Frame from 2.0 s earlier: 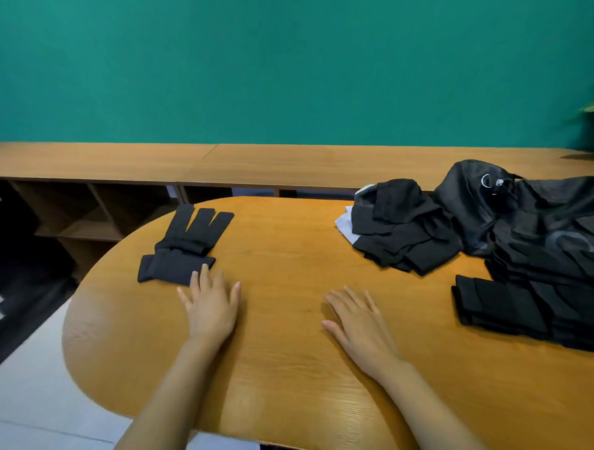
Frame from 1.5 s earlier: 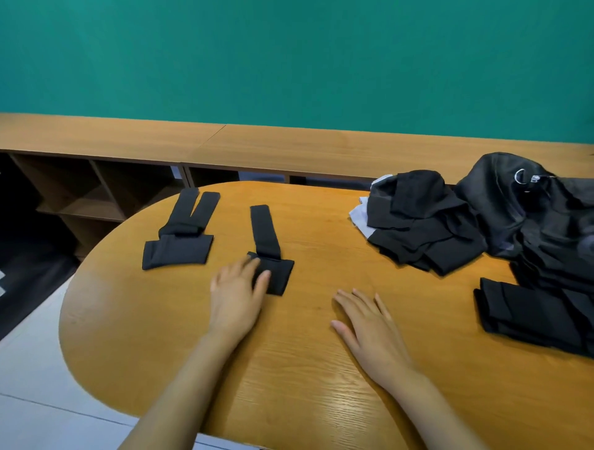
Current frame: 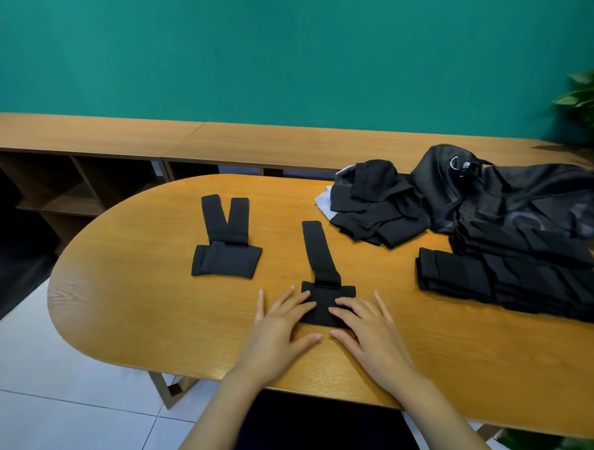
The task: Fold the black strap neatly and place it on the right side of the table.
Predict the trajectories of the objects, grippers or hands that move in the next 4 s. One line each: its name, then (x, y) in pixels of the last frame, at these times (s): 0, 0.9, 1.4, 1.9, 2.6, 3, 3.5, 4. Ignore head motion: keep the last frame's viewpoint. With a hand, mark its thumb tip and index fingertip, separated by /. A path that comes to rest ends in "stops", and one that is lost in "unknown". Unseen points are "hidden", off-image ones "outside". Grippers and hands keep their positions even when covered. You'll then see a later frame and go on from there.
black wrist strap: (326, 288) (311, 299) (315, 302) stops
left hand: (322, 328)/(317, 293) (297, 323)/(301, 318) (318, 332)/(313, 318) (316, 328)/(314, 316) (301, 320)/(290, 281) (299, 321)/(293, 288) (319, 334)/(311, 309) (321, 337)/(315, 320)
right hand: (330, 327)/(324, 304) (326, 330)/(323, 318) (334, 322)/(327, 312) (332, 328)/(327, 318) (336, 319)/(340, 288) (337, 319)/(342, 288) (327, 328)/(321, 307) (329, 329)/(321, 318)

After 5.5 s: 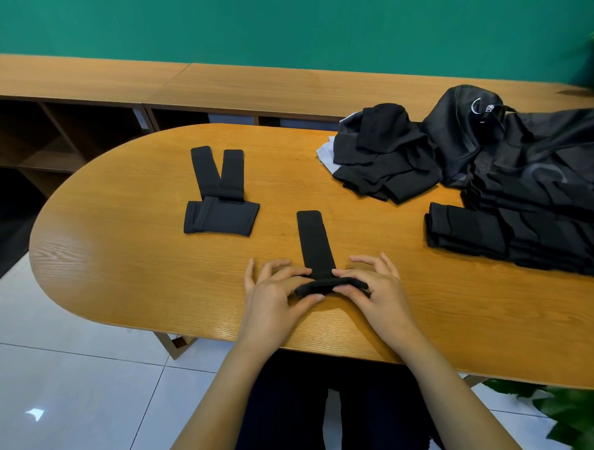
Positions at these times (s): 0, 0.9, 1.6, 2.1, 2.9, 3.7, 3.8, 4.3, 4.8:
black wrist strap: (322, 269) (323, 269) (320, 267) (320, 273) (322, 276) (326, 277) (327, 277) (330, 266) (449, 203)
left hand: (323, 291)/(318, 279) (305, 280)/(284, 241) (325, 291)/(318, 270) (327, 291)/(319, 277) (315, 289)/(317, 275) (307, 280)/(288, 243) (315, 283)/(300, 252) (325, 282)/(316, 257) (335, 248)/(317, 222)
right hand: (336, 284)/(333, 270) (338, 277)/(356, 238) (333, 281)/(325, 261) (334, 286)/(326, 280) (337, 286)/(328, 269) (343, 274)/(364, 232) (347, 271)/(362, 236) (351, 283)/(347, 287) (427, 245)/(439, 225)

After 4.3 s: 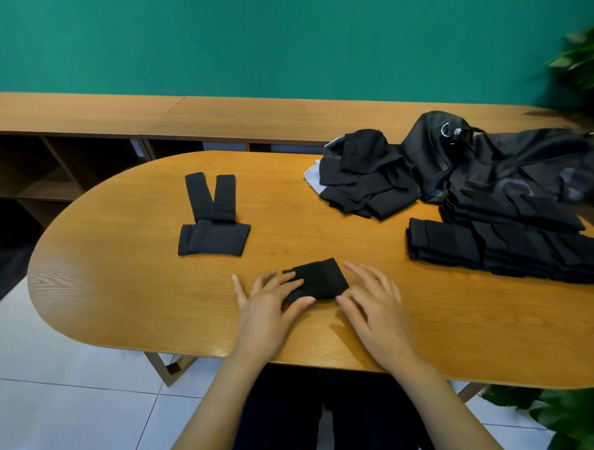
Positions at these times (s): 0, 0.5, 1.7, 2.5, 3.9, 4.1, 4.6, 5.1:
black wrist strap: (316, 280) (423, 218) (438, 228) stops
black wrist strap: (220, 230) (220, 230) (220, 230) (290, 240) (304, 268) (304, 270) (305, 270) (300, 265)
black wrist strap: (202, 215) (202, 215) (202, 215) (206, 234) stops
left hand: (312, 296)/(305, 273) (321, 263)/(304, 240) (248, 254)/(234, 236) (227, 254)/(205, 238) (303, 299)/(299, 283) (297, 291)/(295, 283) (295, 291)/(293, 282) (284, 280)/(260, 244)
right hand: (337, 295)/(334, 300) (406, 257)/(417, 239) (307, 259)/(309, 238) (308, 269)/(304, 253) (315, 284)/(312, 286) (310, 287)/(310, 279) (317, 284)/(319, 268) (318, 282)/(334, 248)

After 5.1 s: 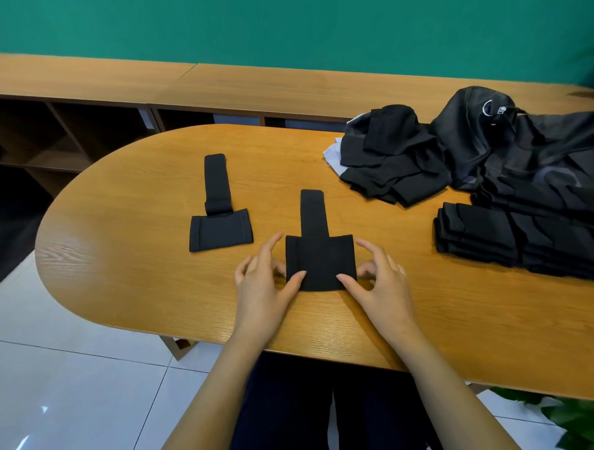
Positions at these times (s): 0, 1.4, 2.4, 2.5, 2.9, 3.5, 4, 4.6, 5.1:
black wrist strap: (318, 252) (318, 257) (321, 263) (321, 263) (323, 261) (322, 265) (320, 261) (320, 268) (321, 270)
left hand: (302, 268)/(278, 228) (321, 285)/(314, 262) (317, 278)/(315, 273) (316, 277)/(314, 272) (313, 278)/(306, 276) (310, 274)/(302, 241) (316, 280)/(313, 260) stops
right hand: (338, 272)/(357, 236) (336, 277)/(325, 271) (334, 283)/(330, 272) (331, 284)/(331, 267) (341, 272)/(341, 265) (341, 268)/(344, 241) (323, 292)/(323, 260) (338, 279)/(328, 266) (336, 282)/(330, 265)

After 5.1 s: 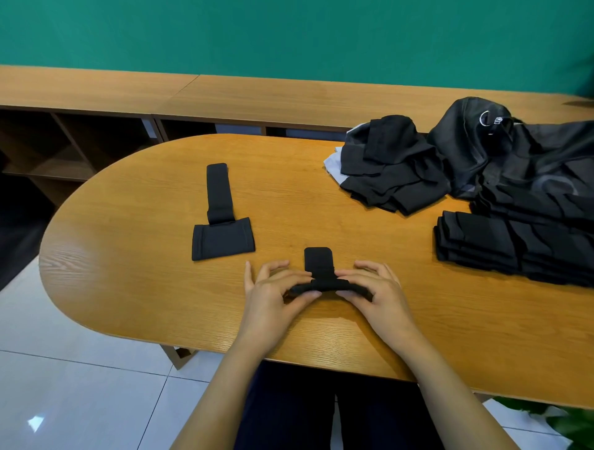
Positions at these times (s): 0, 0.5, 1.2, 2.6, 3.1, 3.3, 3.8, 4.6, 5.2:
black wrist strap: (323, 278) (325, 265) (321, 265) (484, 226) (477, 225) stops
black wrist strap: (222, 227) (222, 227) (222, 227) (222, 227) (224, 227) (262, 237) (314, 260) stops
left hand: (320, 291)/(317, 272) (303, 279)/(280, 238) (304, 281)/(293, 246) (334, 274)/(325, 246) (254, 258)/(242, 241) (283, 269)/(280, 252) (312, 293)/(305, 268) (319, 297)/(309, 279) (305, 288)/(299, 272)
right hand: (337, 290)/(332, 273) (345, 279)/(363, 239) (327, 299)/(320, 293) (464, 252)/(470, 235) (354, 265)/(356, 240) (314, 277)/(315, 251) (338, 290)/(332, 276) (335, 284)/(328, 278) (340, 284)/(336, 272)

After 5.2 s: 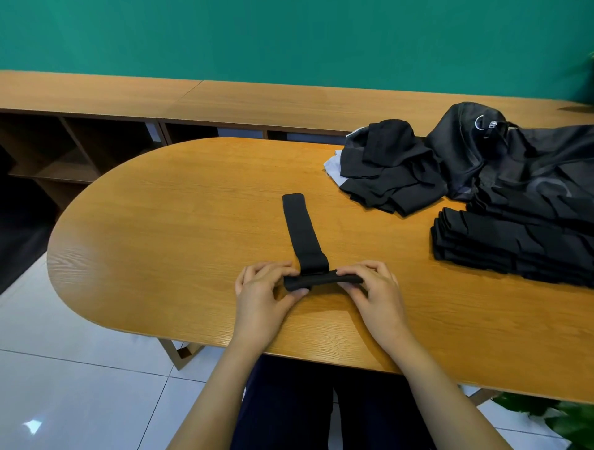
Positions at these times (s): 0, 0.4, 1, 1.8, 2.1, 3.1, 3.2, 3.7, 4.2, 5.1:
black wrist strap: (314, 262) (310, 257) (309, 263) (313, 266) (317, 271) (317, 269) (317, 271) (318, 275) (315, 273) (319, 279)
left hand: (305, 285)/(300, 270) (294, 276)/(275, 248) (315, 296)/(306, 270) (311, 286)/(312, 283) (315, 296)/(313, 279) (301, 278)/(292, 275) (299, 278)/(288, 257) (305, 281)/(300, 253) (319, 296)/(312, 275) (310, 290)/(312, 274)
right hand: (339, 282)/(335, 270) (338, 277)/(348, 252) (334, 279)/(327, 265) (325, 291)/(320, 281) (330, 285)/(323, 278) (333, 282)/(345, 259) (332, 282)/(347, 253) (336, 274)/(334, 256) (325, 289)/(317, 273) (329, 286)/(329, 275)

